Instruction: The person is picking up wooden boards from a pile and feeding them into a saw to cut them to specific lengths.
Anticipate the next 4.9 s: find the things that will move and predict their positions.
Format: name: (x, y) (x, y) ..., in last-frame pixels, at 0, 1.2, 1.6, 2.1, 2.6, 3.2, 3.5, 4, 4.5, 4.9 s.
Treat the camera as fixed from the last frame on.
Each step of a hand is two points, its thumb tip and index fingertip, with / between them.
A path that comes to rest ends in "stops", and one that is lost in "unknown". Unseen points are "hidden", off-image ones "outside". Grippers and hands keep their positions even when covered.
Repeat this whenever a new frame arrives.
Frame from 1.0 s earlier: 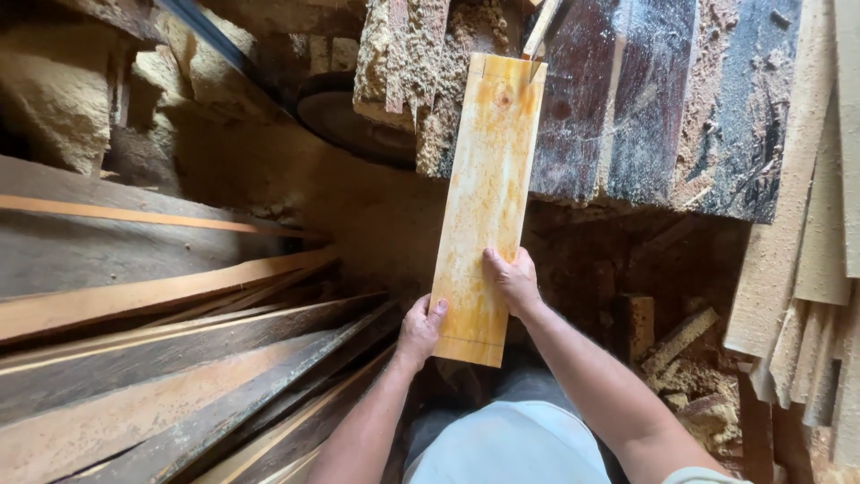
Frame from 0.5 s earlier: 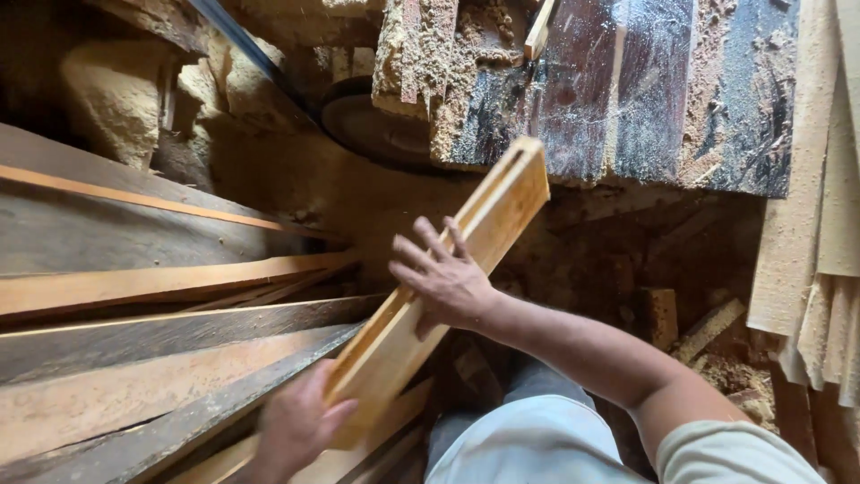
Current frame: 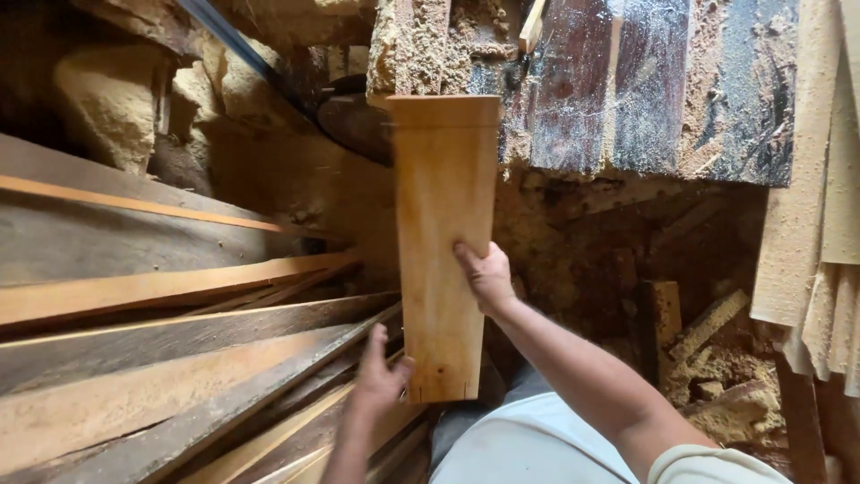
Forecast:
yellowish wooden board: (443, 249) (494, 192) (496, 189) (497, 178) (494, 195) (538, 212) (540, 203) (543, 194) (543, 187) (543, 181)
left hand: (406, 354)/(378, 326) (460, 273)/(458, 282) (464, 266)/(460, 276) (468, 253)/(467, 263) (460, 271)/(459, 281) (502, 294)/(499, 300) (507, 285)/(501, 292) (508, 278)/(503, 285) (511, 267)/(504, 275) (514, 257)/(507, 266)
right hand: (457, 244)/(463, 240) (502, 169)/(515, 177) (502, 164)/(513, 171) (498, 155)/(515, 168) (501, 170)/(514, 180) (546, 190)/(554, 194) (549, 180)/(554, 185) (551, 174)/(557, 180) (550, 167)/(557, 173) (551, 160)/(560, 167)

